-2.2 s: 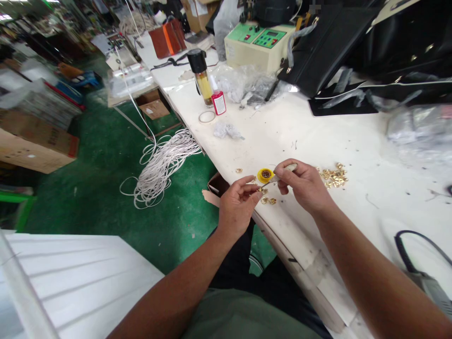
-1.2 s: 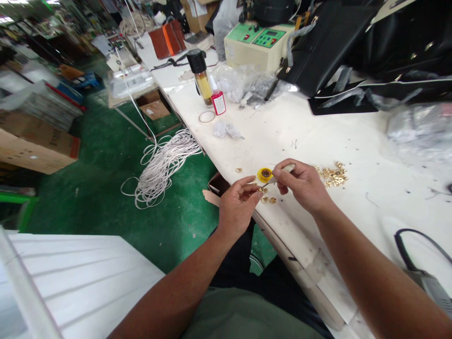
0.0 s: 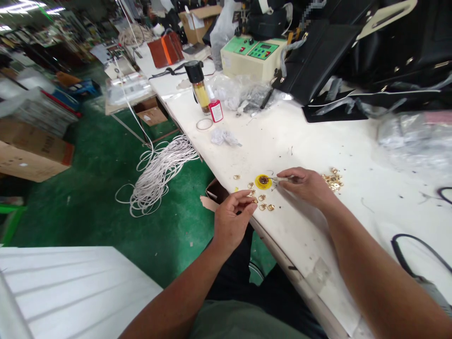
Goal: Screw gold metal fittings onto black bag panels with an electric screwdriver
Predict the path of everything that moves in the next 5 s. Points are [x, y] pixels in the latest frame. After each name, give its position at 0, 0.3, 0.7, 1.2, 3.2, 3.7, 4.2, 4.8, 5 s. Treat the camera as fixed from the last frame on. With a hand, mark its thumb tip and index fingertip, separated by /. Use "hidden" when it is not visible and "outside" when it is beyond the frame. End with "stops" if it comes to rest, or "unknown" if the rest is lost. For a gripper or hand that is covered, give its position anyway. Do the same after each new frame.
black bag panel with wrapped handle and beige backing: [340, 102] [340, 102] [340, 102] [340, 102] [375, 98] [377, 102] outside outside outside
small gold metal fitting: [255, 201] [257, 201] [255, 201] [245, 204] hidden hidden outside outside outside
left hand: [255, 204]/[250, 193] [257, 206]/[253, 194] [255, 206]/[251, 196] [243, 211]/[242, 197] [361, 106]/[350, 105] [353, 104]/[341, 112] outside/[403, 105] outside outside
right hand: [281, 183]/[280, 178] [278, 184]/[274, 183] [272, 178]/[268, 175] [276, 188]/[277, 183] unknown

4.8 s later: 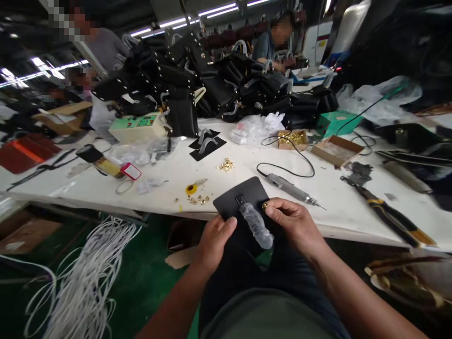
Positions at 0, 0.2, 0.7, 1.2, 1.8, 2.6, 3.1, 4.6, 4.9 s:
black bag panel with wrapped handle and beige backing: [247, 217] [235, 227] [223, 221] [237, 212] [247, 213] [251, 215] [247, 214] [241, 225] [240, 221]
small gold metal fitting: [266, 205] [260, 212] [250, 211] [244, 212] [249, 213] [249, 213] [248, 212] hidden hidden
left hand: [237, 217]/[242, 220] [240, 212]/[241, 204] [236, 214]/[232, 212] [243, 217]/[240, 211] [246, 218]/[247, 211] [249, 222]/[250, 213] [245, 221]/[245, 212] [248, 211]/[245, 209] [246, 202]/[245, 200]
right hand: [266, 209]/[264, 210] [260, 217]/[259, 215] [250, 216]/[250, 215] [247, 214]/[246, 217] [254, 217]/[254, 220] [255, 215]/[253, 218] [251, 216]/[249, 219] [251, 209]/[256, 216] [249, 200]/[252, 204]

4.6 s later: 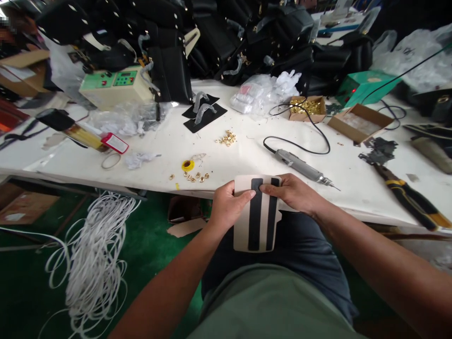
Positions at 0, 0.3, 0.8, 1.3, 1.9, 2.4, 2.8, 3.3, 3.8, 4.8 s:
black bag panel with wrapped handle and beige backing: [256, 214] [254, 213] [258, 205] [249, 203] [246, 204] [249, 203] [249, 205] stops
left hand: [255, 192]/[251, 189] [252, 181]/[249, 179] [251, 180]/[251, 177] [249, 178]/[246, 161] [251, 179]/[251, 174] stops
right hand: [260, 190]/[264, 197] [255, 178]/[258, 183] [256, 179]/[259, 181] [256, 178]/[258, 179] [254, 176]/[257, 175] [293, 176]/[289, 176] [289, 176]/[285, 178] [292, 172]/[289, 175] [347, 139]/[344, 142] [342, 139]/[343, 145]

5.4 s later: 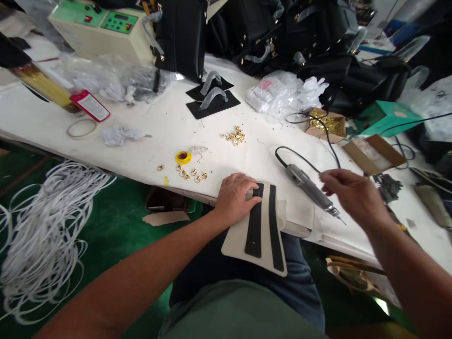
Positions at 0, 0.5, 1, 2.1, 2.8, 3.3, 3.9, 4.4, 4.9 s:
black bag panel with wrapped handle and beige backing: [257, 228] [259, 232] [260, 234] [260, 228] [261, 227] [264, 231] [264, 232] stops
grey electric screwdriver: [311, 189] [311, 189] [311, 189] [311, 189] [308, 180] [324, 172] [308, 170] [306, 169] [302, 167]
small flat-headed gold screw: [320, 174] [257, 192] [257, 192] hidden [258, 194] stops
right hand: [320, 178]/[320, 180] [260, 193]/[260, 196] [259, 192]/[260, 196] [260, 191]/[260, 195] [309, 187]/[308, 185] [284, 171]/[293, 181] [268, 173]/[280, 184] [265, 174]/[273, 182] [261, 175]/[269, 179]

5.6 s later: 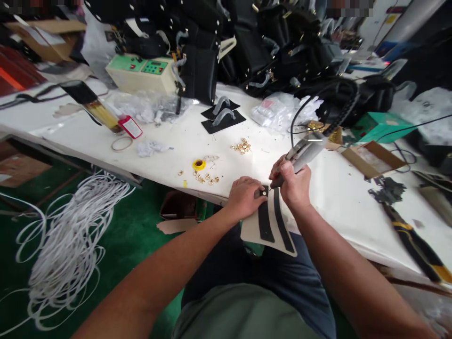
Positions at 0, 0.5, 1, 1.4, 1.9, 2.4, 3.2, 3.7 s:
black bag panel with wrapped handle and beige backing: [267, 220] [271, 216] [275, 240] [274, 250] [226, 232] [205, 216] [210, 214] [232, 216]
grey electric screwdriver: [299, 158] [289, 179] [294, 187] stops
small gold metal fitting: hidden hidden hidden hidden hidden [216, 180] [213, 208] [237, 214]
left hand: [265, 198]/[263, 190] [264, 193]/[261, 173] [265, 215]/[252, 200] [234, 237]/[222, 211] [236, 243]/[213, 215] [199, 217]/[206, 210] [204, 212]/[210, 209] [227, 221]/[229, 215]
right hand: [281, 160]/[277, 171] [290, 184]/[292, 175] [311, 262]/[295, 246] [294, 254]/[284, 243] [232, 222]/[230, 223] [216, 181]/[220, 180] [215, 211]/[216, 209] [239, 219]/[237, 220]

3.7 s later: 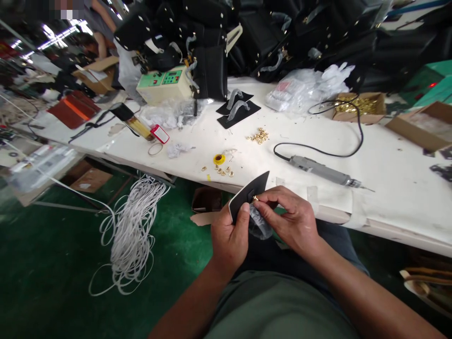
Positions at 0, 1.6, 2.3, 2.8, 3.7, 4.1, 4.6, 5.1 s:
black bag panel with wrapped handle and beige backing: [251, 202] [269, 210] [307, 240] [301, 224] [304, 222] [300, 221] [295, 225] [299, 219]
small flat-headed gold screw: hidden hidden hidden [297, 247] [303, 243] [298, 239] [295, 236] [296, 235]
left hand: [247, 206]/[250, 201] [278, 235]/[270, 204] [307, 222]/[296, 205] [309, 200]/[305, 195] [305, 192]/[302, 189] [300, 190]/[296, 168] [304, 186]/[306, 182] [305, 185]/[304, 183]

